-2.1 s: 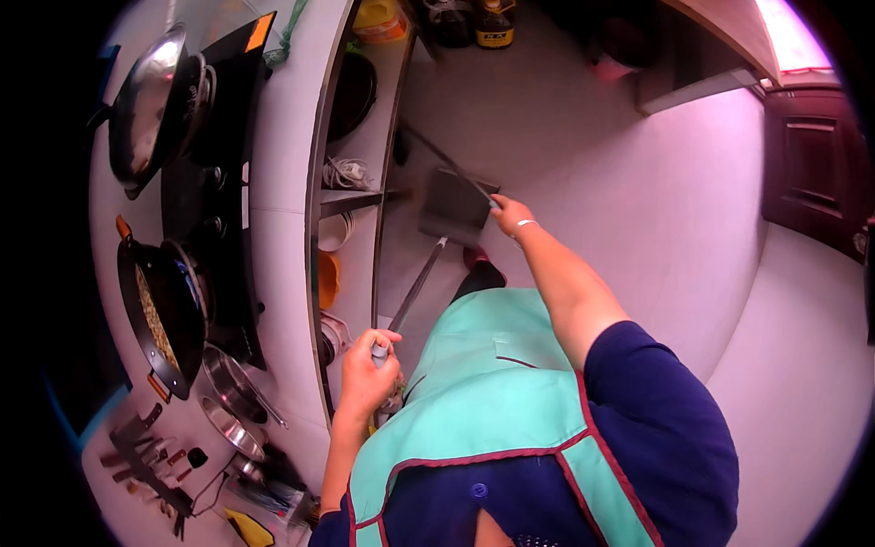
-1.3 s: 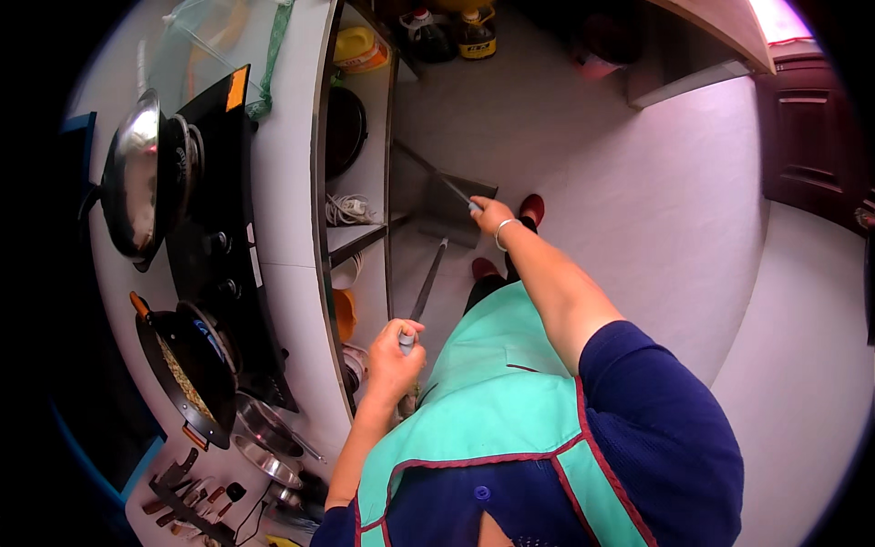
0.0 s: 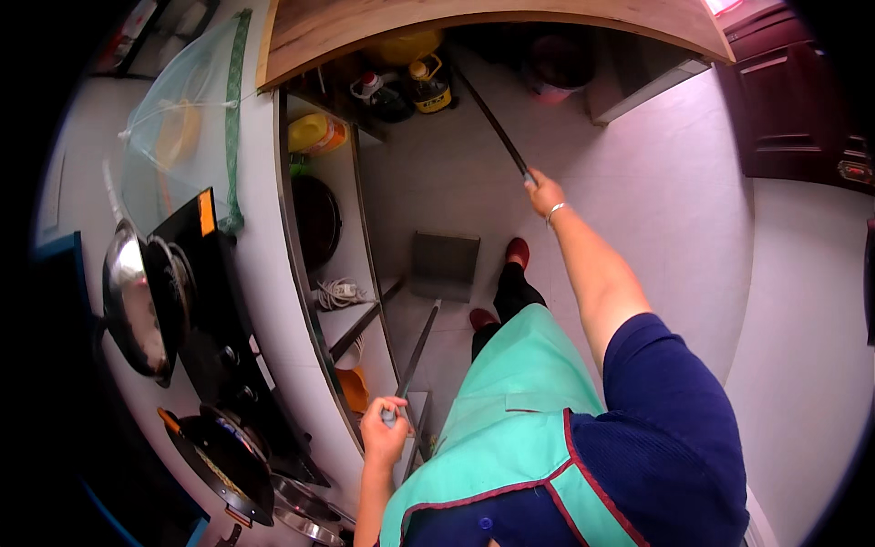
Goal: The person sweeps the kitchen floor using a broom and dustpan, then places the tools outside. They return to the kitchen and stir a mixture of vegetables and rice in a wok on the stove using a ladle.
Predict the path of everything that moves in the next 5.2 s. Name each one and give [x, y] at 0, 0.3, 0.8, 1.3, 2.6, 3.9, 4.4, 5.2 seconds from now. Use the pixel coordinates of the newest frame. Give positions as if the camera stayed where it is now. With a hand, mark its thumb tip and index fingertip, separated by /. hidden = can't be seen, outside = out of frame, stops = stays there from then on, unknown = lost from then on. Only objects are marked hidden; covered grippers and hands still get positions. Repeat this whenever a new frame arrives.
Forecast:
long-handled broom: [488, 115] [511, 126] [479, 183] [544, 235] [566, 178] [543, 198] [585, 275] [670, 303]
gray long-handled dustpan: [443, 269] [449, 256] [453, 288] [449, 316] [540, 206] [536, 251] [505, 361] [613, 382]
left hand: [400, 417]/[394, 415] [409, 405]/[403, 402] [397, 393]/[393, 388] [387, 401]/[384, 397] [440, 341]/[437, 335] [420, 373]/[419, 371] [383, 431]/[387, 430] [528, 480]/[530, 480]
right hand: [526, 180]/[528, 164] [533, 205]/[538, 193] [509, 273]/[512, 259] [550, 343]/[558, 328] [564, 274]/[563, 263] [562, 286]/[565, 270] [594, 378]/[599, 358] [693, 368]/[693, 352]

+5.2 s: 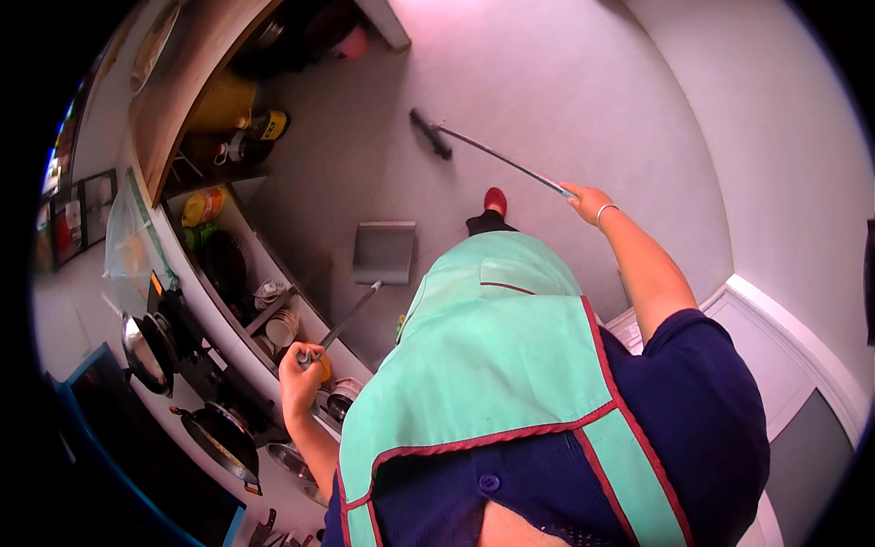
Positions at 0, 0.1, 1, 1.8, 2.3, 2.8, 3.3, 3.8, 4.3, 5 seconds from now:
long-handled broom: [487, 150] [504, 154] [566, 193] [571, 36] outside [500, 61] [509, 112] [486, 139] [540, 126] [518, 192]
gray long-handled dustpan: [383, 254] [402, 239] [493, 220] [453, 73] [434, 53] [442, 97] [443, 184] [450, 168] [460, 174] [451, 214]
left hand: [314, 362]/[310, 360] [326, 348]/[324, 344] [413, 303]/[411, 300] [410, 199]/[405, 193] [447, 156]/[439, 146] [418, 239]/[413, 234] [419, 286]/[416, 281] [430, 229]/[426, 223] [437, 243]/[433, 236] [437, 265]/[431, 261]
right hand: [573, 201]/[565, 185] [590, 211]/[582, 192] [567, 258]/[574, 241] [552, 61]/[550, 63] outside [585, 103]/[572, 87] [580, 172]/[575, 152] [563, 170]/[557, 159] [616, 181]/[610, 169] [615, 214]/[605, 203]

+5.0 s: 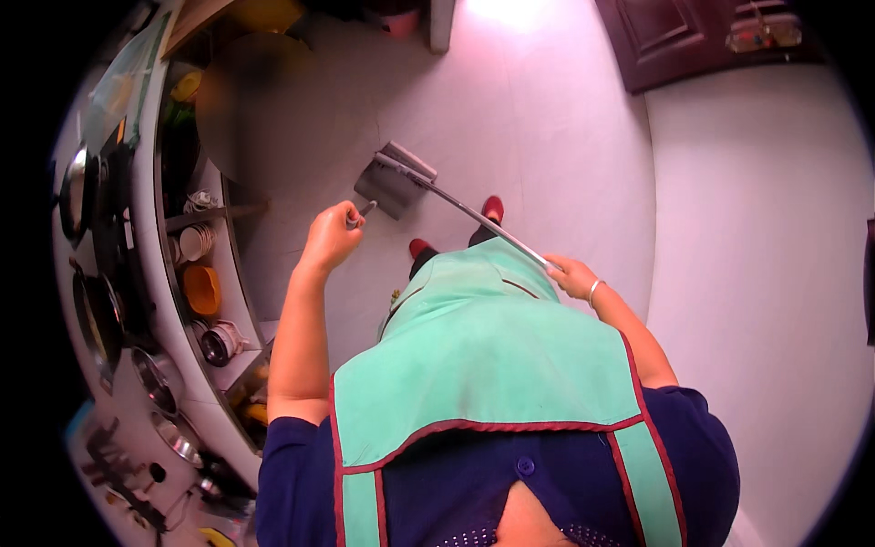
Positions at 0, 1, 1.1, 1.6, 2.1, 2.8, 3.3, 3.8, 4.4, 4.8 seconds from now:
long-handled broom: [465, 208] [480, 159] [511, 195] [525, 225] [487, 263] [577, 182] [553, 241] [370, 248] [546, 279] [504, 279]
gray long-handled dustpan: [391, 189] [487, 261] [508, 273] [542, 322] [532, 345] [579, 328] [563, 341] [536, 356] [575, 345] [607, 341]
left hand: [353, 230]/[350, 223] [528, 378]/[522, 377] [537, 376]/[532, 375] [578, 400]/[575, 403] [586, 405]/[583, 407] [609, 402]/[607, 404] [616, 400]/[612, 403] [659, 376]/[656, 380] [648, 344]/[646, 347] [669, 334]/[668, 336]
right hand: [548, 268]/[543, 256] [567, 167]/[556, 158] [590, 191]/[579, 183] [609, 200]/[594, 192] [540, 222]/[530, 219] [636, 205]/[627, 196] [644, 206]/[631, 199] [398, 229]/[404, 229] [551, 211]/[540, 215] [542, 212]/[528, 209]

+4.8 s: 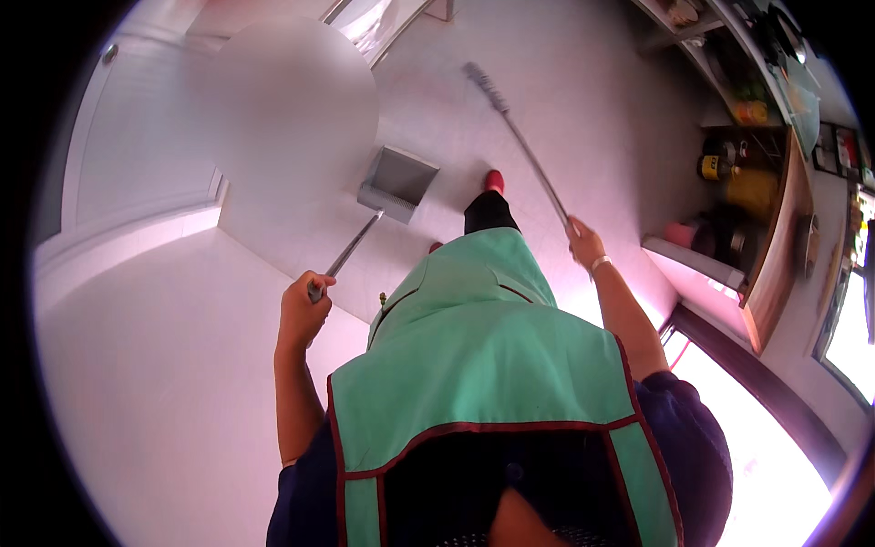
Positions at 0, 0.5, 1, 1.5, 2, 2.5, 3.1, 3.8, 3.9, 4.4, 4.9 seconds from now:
long-handled broom: [524, 145] [455, 215] [385, 175] [421, 286] [576, 207] [674, 253] [681, 278] [635, 288] [637, 290] [740, 292] [786, 261]
gray long-handled dustpan: [396, 186] [368, 275] [344, 279] [362, 284] [435, 193] [720, 143] [767, 239] [746, 264] [748, 264] [759, 228] [714, 216]
left hand: [320, 299]/[320, 295] [338, 390]/[334, 385] [347, 399]/[342, 397] [329, 368]/[346, 368] [372, 306]/[371, 312] [614, 148]/[607, 151] [709, 193]/[708, 192] [697, 214]/[704, 215] [699, 213]/[707, 214] [733, 209]/[729, 210] [712, 206]/[707, 205]
right hand: [567, 224]/[567, 217] [523, 264]/[519, 251] [455, 212]/[450, 200] [500, 313]/[491, 297] [586, 303]/[579, 299] [645, 323]/[638, 319] [647, 310]/[639, 308] [596, 306]/[589, 312] [596, 310]/[589, 315] [738, 346]/[730, 330] [790, 277]/[787, 277]

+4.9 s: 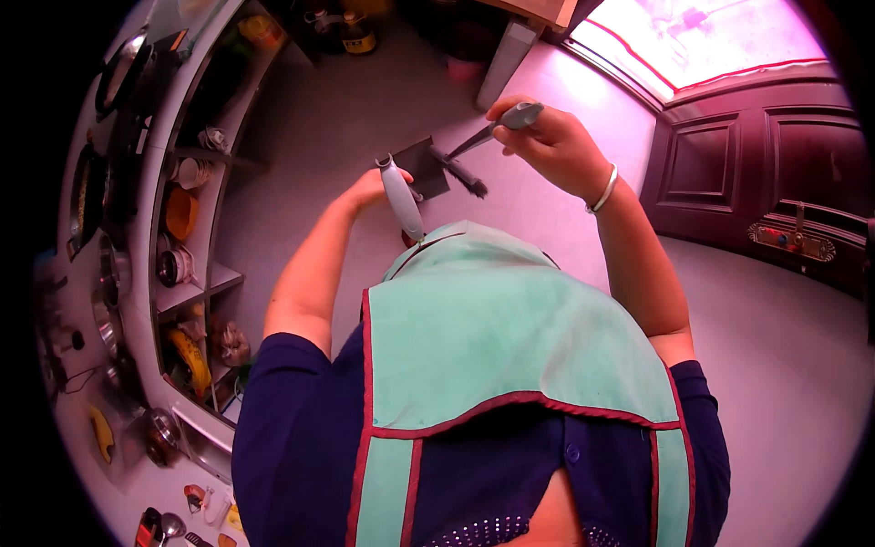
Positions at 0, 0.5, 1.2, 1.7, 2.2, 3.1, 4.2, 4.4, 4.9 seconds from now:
long-handled broom: [472, 142] [429, 119] [426, 128] [385, 79] [432, 5] outside [755, 23] [759, 8] hidden
gray long-handled dustpan: [417, 170] [430, 177] [432, 177] [391, 180] [418, 197] [481, 95] [724, 55] [732, 21] outside
left hand: [407, 183]/[407, 183] [423, 153]/[404, 135] [432, 159]/[429, 162] [400, 87]/[403, 75] [424, 116]/[422, 84] [493, 11]/outside [749, 25]/[750, 25] [744, 8]/[745, 9] unknown
right hand: [501, 131]/[498, 121] [429, 86]/[437, 79] [411, 84]/[445, 81] [423, 111]/[419, 71] [394, 74]/[383, 61] [521, 76]/[508, 82] [720, 31]/[715, 23] [726, 21]/[721, 11] outside

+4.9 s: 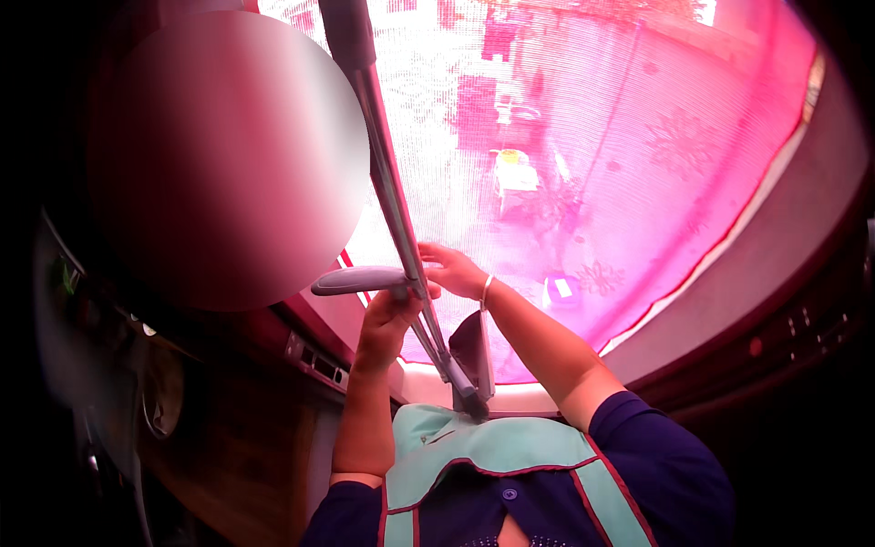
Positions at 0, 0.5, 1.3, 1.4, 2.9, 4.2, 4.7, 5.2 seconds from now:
long-handled broom: [396, 226] [382, 158] [321, 239] [319, 244] hidden hidden hidden hidden
gray long-handled dustpan: [470, 353] [432, 236] [322, 252] [320, 255] hidden hidden hidden hidden
pink mesh door curtain: [588, 178] [604, 125] [408, 98] [408, 98] [408, 98] [408, 98] [408, 98] hidden
left hand: [416, 300]/[422, 284] [397, 203]/[400, 198] [327, 259]/[321, 266] [325, 262]/[320, 270] [428, 374]/[418, 377] unknown
right hand: [424, 273]/[414, 246] [551, 129]/[558, 118] [316, 225]/[315, 225] [314, 229]/[312, 229] [434, 351]/[425, 368] unknown

